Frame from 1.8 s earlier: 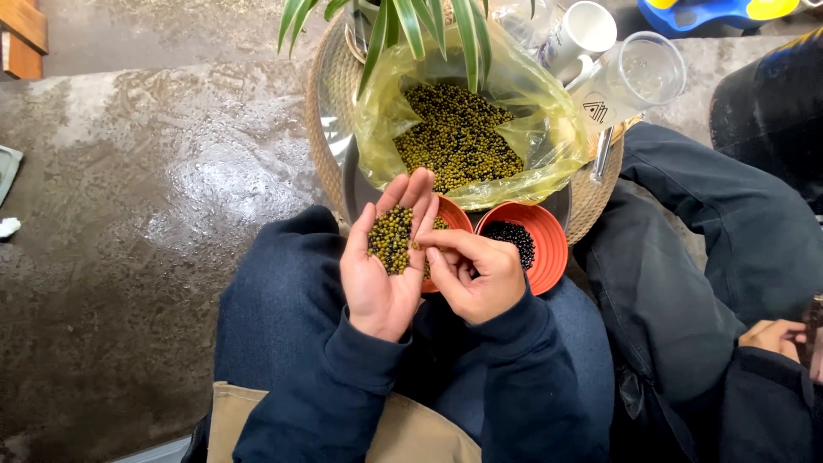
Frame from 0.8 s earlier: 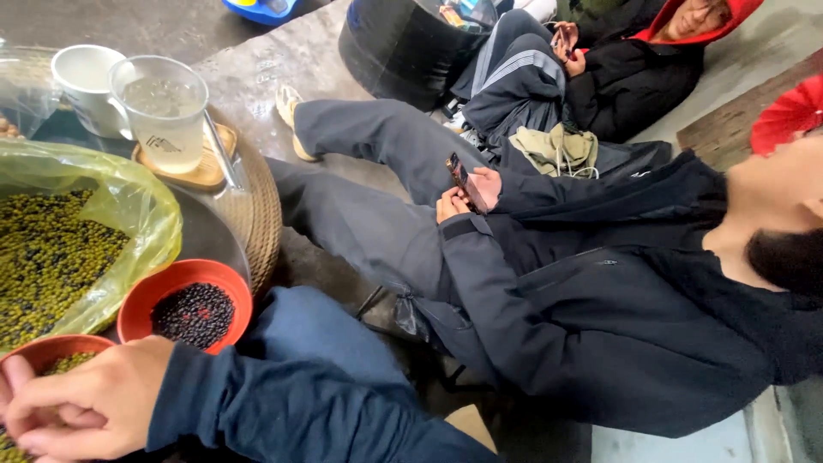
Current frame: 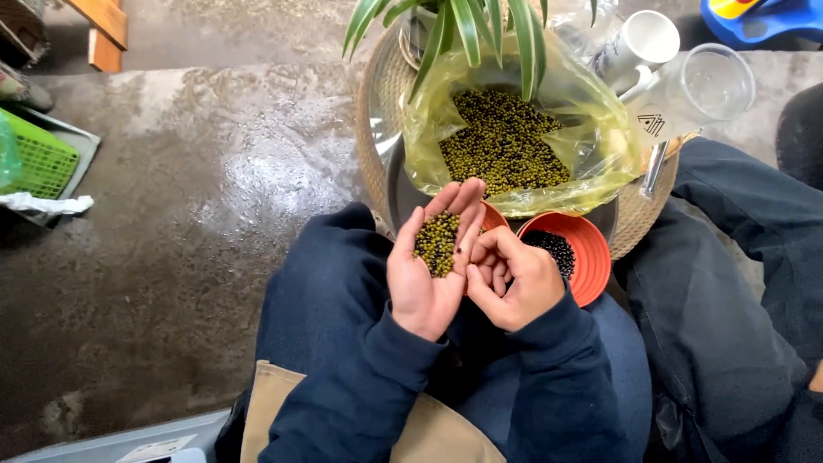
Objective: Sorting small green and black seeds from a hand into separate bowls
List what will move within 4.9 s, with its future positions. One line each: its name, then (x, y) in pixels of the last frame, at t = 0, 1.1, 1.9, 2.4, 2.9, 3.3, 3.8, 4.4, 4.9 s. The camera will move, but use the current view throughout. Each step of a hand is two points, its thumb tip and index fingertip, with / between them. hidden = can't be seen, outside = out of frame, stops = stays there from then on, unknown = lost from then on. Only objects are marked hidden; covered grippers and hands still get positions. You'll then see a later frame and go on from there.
handful of mixed green and black seeds: (437, 243) (443, 244) (446, 247) (394, 229) (392, 231) (389, 232) (393, 232) (398, 232) (398, 237)
left hand: (420, 208)/(454, 184) (427, 212)/(460, 186) (432, 213)/(464, 188) (376, 196)/(401, 165) (372, 198)/(400, 169) (370, 199)/(402, 168) (375, 198)/(408, 170) (379, 199)/(411, 171) (382, 202)/(415, 180)
right hand: (469, 272)/(474, 262) (486, 249)/(483, 238) (475, 251)/(472, 243) (560, 237)/(559, 228) (462, 243)/(459, 215) (462, 242)/(457, 223) (463, 247)/(460, 223) (465, 249)/(462, 228) (488, 242)/(493, 218)

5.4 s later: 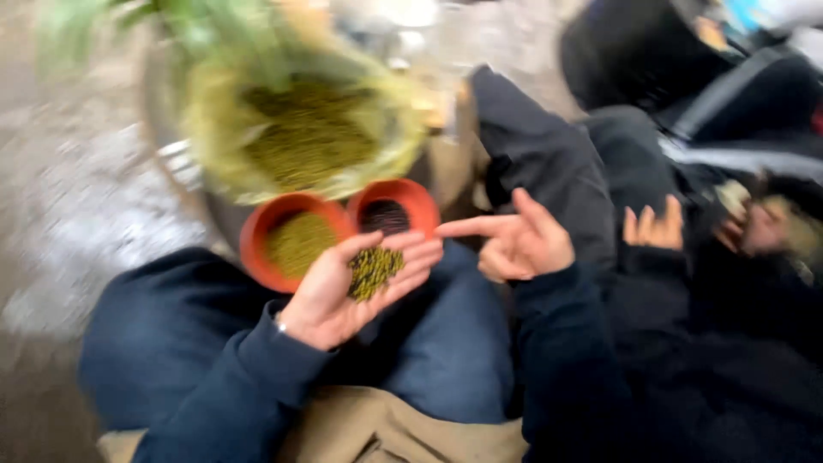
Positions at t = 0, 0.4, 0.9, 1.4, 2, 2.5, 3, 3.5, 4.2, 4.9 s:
handful of mixed green and black seeds: (373, 270) (506, 297) (509, 287) (473, 279) (345, 194) (183, 128) (184, 137) (176, 138) (166, 137) (172, 177)
left hand: (382, 238)/(427, 236) (530, 270)/(560, 292) (534, 261)/(567, 285) (497, 251)/(530, 277) (352, 153)/(406, 167) (167, 83)/(231, 74) (148, 88)/(228, 75) (140, 91)/(210, 76) (139, 92)/(201, 73) (129, 130)/(170, 87)
right hand: (517, 194)/(440, 229) (632, 249)/(530, 268) (658, 266)/(560, 284) (641, 259)/(541, 275) (526, 233)/(460, 246) (327, 224)/(315, 220) (303, 229)/(324, 239) (322, 233)/(336, 249) (359, 233)/(361, 233) (333, 265)/(308, 257)

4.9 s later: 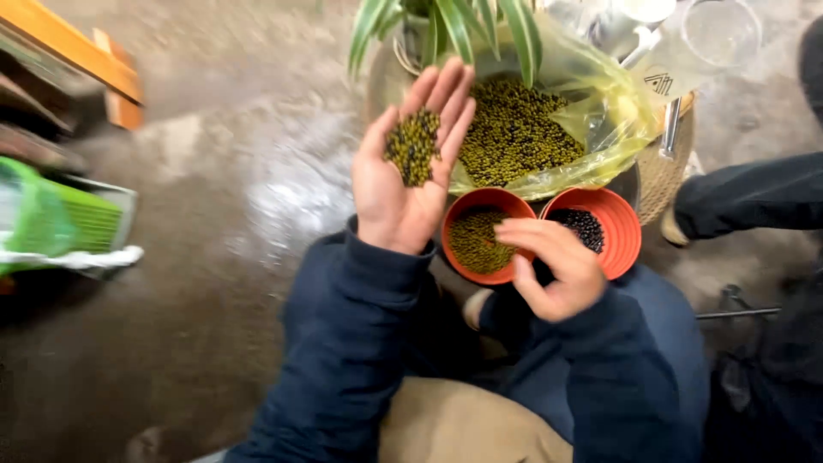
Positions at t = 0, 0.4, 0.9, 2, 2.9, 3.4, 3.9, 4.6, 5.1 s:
handful of mixed green and black seeds: (413, 147) (415, 218) (434, 208) (466, 225) (474, 230) (451, 224) (449, 225) (471, 230) (470, 233)
left hand: (393, 103)/(434, 68) (398, 185)/(427, 152) (417, 176)/(444, 149) (445, 193)/(475, 160) (457, 200)/(482, 168) (429, 194)/(454, 161) (426, 195)/(452, 161) (451, 199)/(481, 168) (452, 202)/(484, 170)
right hand: (521, 253)/(499, 239) (479, 250)/(460, 218) (470, 257)/(466, 243) (497, 228)/(494, 217) (499, 233)/(502, 227) (547, 225)/(557, 213) (574, 221)/(577, 210) (496, 237)/(503, 215) (497, 236)/(497, 224)

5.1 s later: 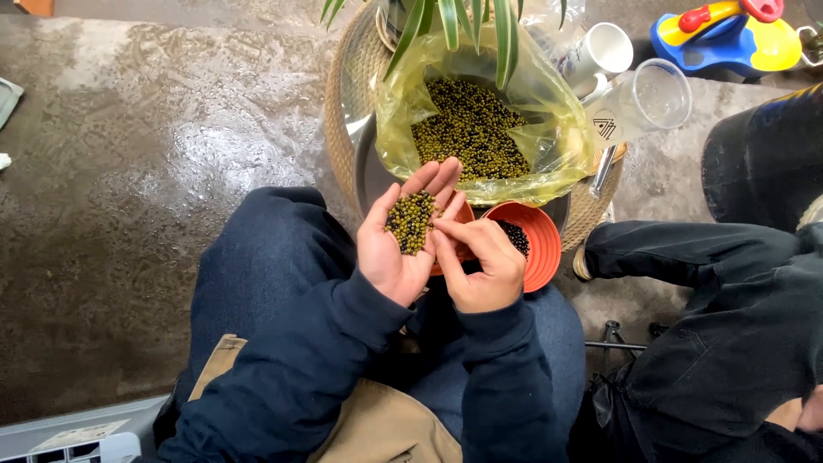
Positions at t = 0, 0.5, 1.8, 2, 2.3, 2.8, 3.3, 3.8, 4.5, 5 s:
left hand: (398, 186)/(436, 163) (405, 189)/(445, 165) (403, 188)/(437, 164) (402, 187)/(438, 164) (402, 187)/(439, 166) (411, 191)/(448, 170) (410, 185)/(446, 164) (403, 182)/(440, 160) (388, 173)/(423, 146) (401, 179)/(437, 157)
right hand: (435, 229)/(437, 217) (437, 228)/(437, 225) (548, 230)/(553, 233) (565, 239)/(573, 242) (532, 237)/(528, 231) (458, 228)/(461, 214) (443, 243)/(445, 234) (427, 246)/(431, 241) (453, 246)/(461, 240) (426, 245)/(443, 249)

